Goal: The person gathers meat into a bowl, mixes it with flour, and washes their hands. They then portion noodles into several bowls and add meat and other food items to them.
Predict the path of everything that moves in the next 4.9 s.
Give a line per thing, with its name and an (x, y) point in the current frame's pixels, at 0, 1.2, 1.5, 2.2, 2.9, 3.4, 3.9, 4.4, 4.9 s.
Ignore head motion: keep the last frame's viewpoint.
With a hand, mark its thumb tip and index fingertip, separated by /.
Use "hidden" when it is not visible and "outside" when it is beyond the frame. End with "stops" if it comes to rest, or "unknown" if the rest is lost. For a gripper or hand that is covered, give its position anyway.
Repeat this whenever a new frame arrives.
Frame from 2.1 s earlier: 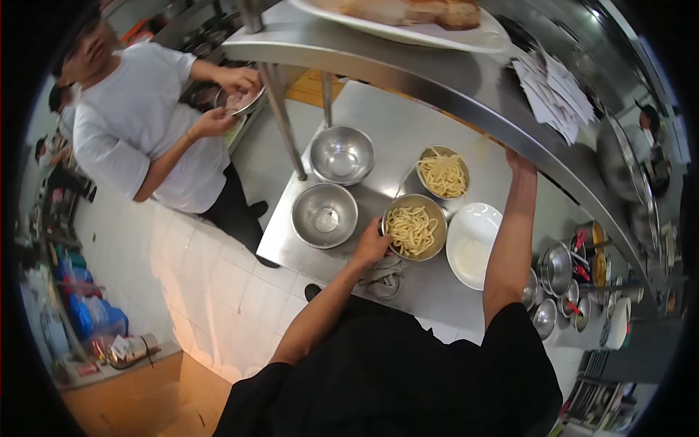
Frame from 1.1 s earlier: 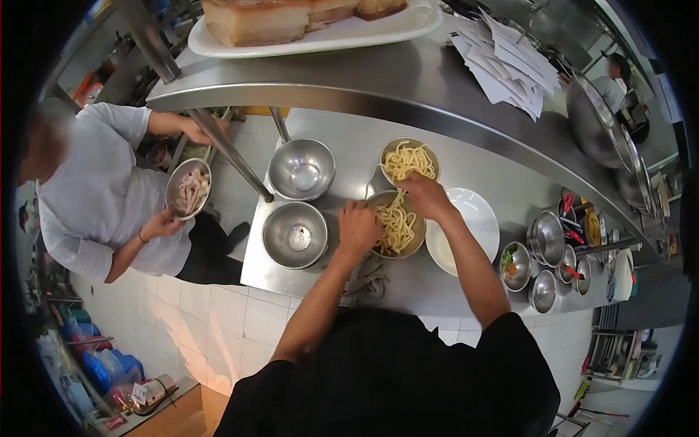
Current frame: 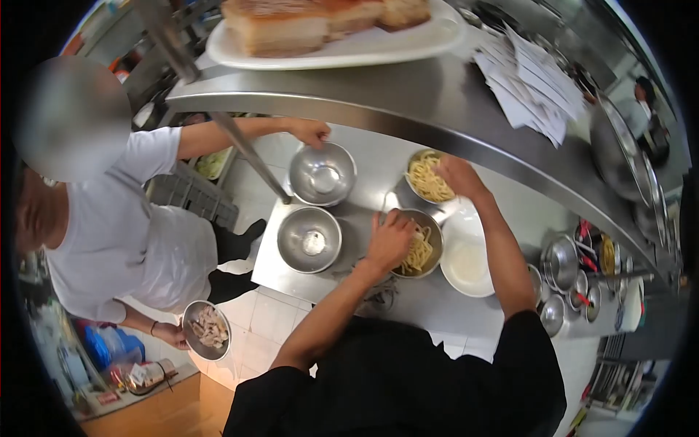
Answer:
steel bowl of noodles: (414, 245) (412, 244) (410, 244) (404, 263) (230, 362) (136, 333) (73, 281) (65, 189) (78, 99)
steel bowl of noodles: (433, 177) (433, 182) (433, 181) (431, 169) (318, 281) (221, 316) (151, 315) (123, 269) (135, 238)
left hand: (406, 238)/(415, 221) (391, 232)/(382, 210) (390, 244)/(376, 224) (381, 285)/(378, 260) (224, 385)/(218, 364) (136, 353)/(131, 335) (80, 300)/(78, 295) (64, 202)/(64, 200) (77, 102)/(81, 99)
right hand: (435, 169)/(441, 168) (463, 185)/(466, 173) (465, 182)/(464, 171) (456, 167)/(455, 165) (327, 286)/(322, 277) (216, 293)/(218, 290) (147, 298)/(150, 296) (121, 253)/(123, 254) (136, 230)/(139, 232)

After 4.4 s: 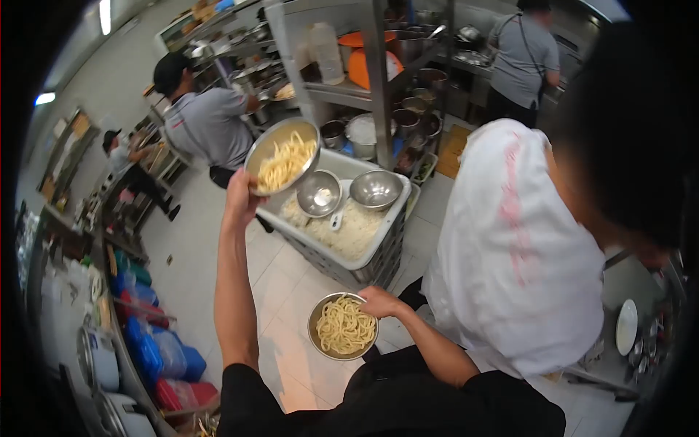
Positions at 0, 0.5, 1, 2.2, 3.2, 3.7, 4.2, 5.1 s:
steel bowl of noodles: (283, 157) (332, 37) (376, 28) stops
steel bowl of noodles: (343, 326) (394, 289) (402, 250) (446, 165) (423, 118) (440, 119) (455, 90) (448, 62)
left hand: (254, 177)/(255, 174) (319, 39)/(323, 40) (347, 23)/(350, 27) (369, 104)/(372, 91) (433, 137)/(417, 135) (461, 140)/(449, 140) (473, 106)/(463, 106) (465, 79)/(456, 77)
right hand: (363, 306)/(360, 307) (418, 284)/(416, 286) (425, 258)/(422, 258) (468, 160)/(466, 160) (367, 19)/(361, 18) (372, 28)/(367, 28) (373, 0)/(370, 0) (376, 23)/(366, 22)

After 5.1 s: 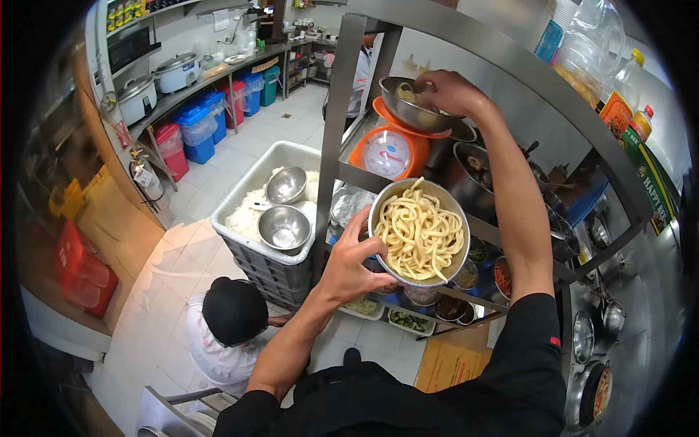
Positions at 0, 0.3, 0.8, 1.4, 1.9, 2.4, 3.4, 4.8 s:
steel bowl of noodles: (421, 106) (421, 106) (421, 106) (421, 106) (421, 106) (421, 97) outside outside
steel bowl of noodles: (419, 233) (409, 244) (428, 233) (413, 252) (377, 286) (379, 310) outside outside
left hand: (400, 281)/(385, 255) (387, 293)/(372, 269) (407, 275)/(394, 248) (388, 293)/(377, 263) (349, 329)/(333, 305) (384, 356)/(362, 346) outside outside
right hand: (427, 95)/(422, 87) (447, 72)/(445, 69) (488, 82)/(487, 78) (431, 244)/(425, 231) (438, 254)/(434, 220) (431, 110)/(434, 99) (244, 433)/(247, 430) outside

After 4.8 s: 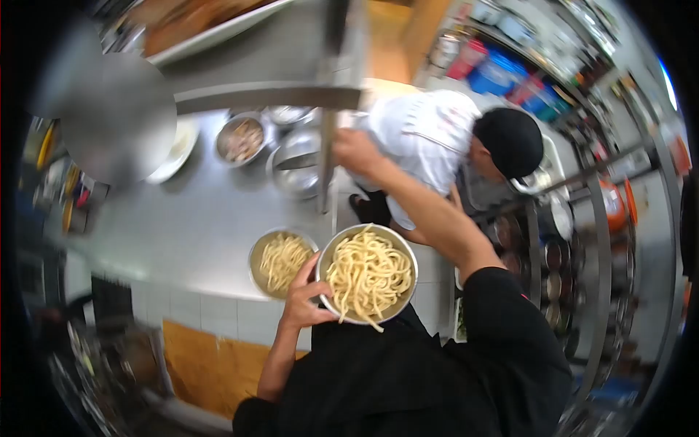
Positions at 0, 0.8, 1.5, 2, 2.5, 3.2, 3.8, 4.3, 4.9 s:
steel bowl of noodles: (367, 274) (644, 243) (644, 203) (640, 196) (643, 190) stops
steel mixing bowl: (305, 162) (469, 298) (519, 296) (591, 256) (635, 223) (609, 175) (610, 179) (632, 181) (625, 176)
handful of thick noodles: hidden hidden hidden hidden hidden (644, 191) (654, 204) (656, 191) (624, 176)
left hand: (342, 312)/(330, 294) (628, 238)/(624, 224) (646, 201)/(643, 177) (644, 182)/(645, 175) (609, 213)/(625, 205) (583, 163)/(593, 160) (583, 172)/(593, 168) (604, 181)/(610, 171) (603, 168)/(612, 164)
right hand: (332, 150)/(328, 145) (473, 318)/(468, 319) (519, 315)/(516, 317) (600, 270)/(598, 273) (639, 247)/(640, 249) (645, 196)/(650, 190) (666, 196)/(667, 197) (656, 193)/(660, 188) (652, 179)/(656, 193)

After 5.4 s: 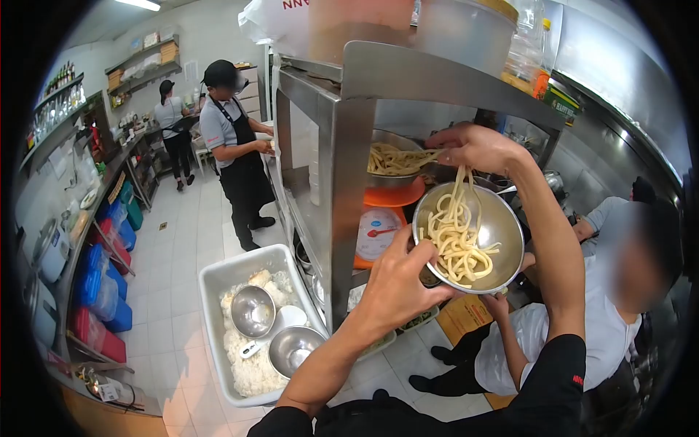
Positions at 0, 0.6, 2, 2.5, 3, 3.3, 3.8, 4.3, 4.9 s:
steel bowl of noodles: (391, 158) (391, 158) (391, 158) (391, 158) (391, 158) (391, 158) (391, 158) (383, 161) (447, 365)
steel mixing bowl: (469, 237) (459, 236) (447, 316) (460, 267) (475, 249) (473, 246) (462, 289) (459, 299) (497, 395)
handful of thick noodles: (458, 238) (450, 244) (434, 320) (454, 271) (472, 255) (469, 252) (455, 293) (454, 305) (498, 398)
left hand: (454, 288)/(431, 260) (445, 288)/(422, 259) (416, 354)/(414, 326) (448, 307)/(439, 286) (463, 293)/(452, 271) (460, 292)/(448, 271) (447, 331)/(433, 314) (457, 340)/(453, 336) (510, 395)/(506, 405)
right hand: (444, 158)/(431, 142) (459, 229)/(463, 220) (396, 154)/(387, 142) (406, 121)/(400, 117) (473, 119)/(470, 112) (544, 173)/(541, 168) (478, 210)/(471, 198) (410, 137)/(406, 145) (450, 326)/(439, 335)

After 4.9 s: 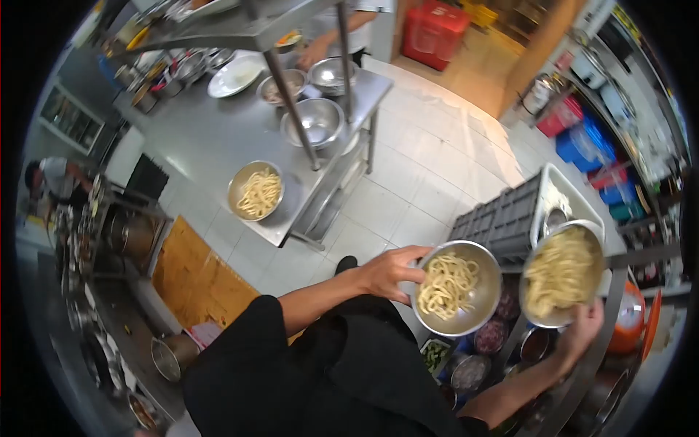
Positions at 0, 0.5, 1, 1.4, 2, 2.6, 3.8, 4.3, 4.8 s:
steel bowl of noodles: (256, 191) (256, 191) (256, 191) (256, 191) (256, 191) (257, 168) (256, 135) (274, 198) (455, 198)
steel bowl of noodles: (562, 274) (339, 232) (253, 176) (241, 127) stops
steel mixing bowl: (455, 288) (196, 159) (163, 156) (206, 199) (422, 182) (434, 97) (426, 40) (366, 27) (363, 41)
handful of thick noodles: (448, 285) (197, 161) (167, 156) (209, 202) (418, 185) (432, 98) (424, 42) (367, 30) (364, 43)
left hand: (413, 300)/(427, 281) (204, 195)/(188, 190) (181, 184)/(167, 185) (208, 235)/(194, 230) (228, 195)/(212, 195) (252, 193)/(255, 198) (249, 167)/(254, 172) (297, 226)/(281, 231) (471, 199)/(468, 216)
right hand: (579, 305)/(583, 291) (367, 238)/(365, 235) (270, 171)/(270, 167) (251, 144)/(259, 150) (448, 197)/(447, 194) (453, 107)/(457, 106) (432, 44)/(435, 42) (376, 28)/(369, 29) (441, 113)/(440, 112)

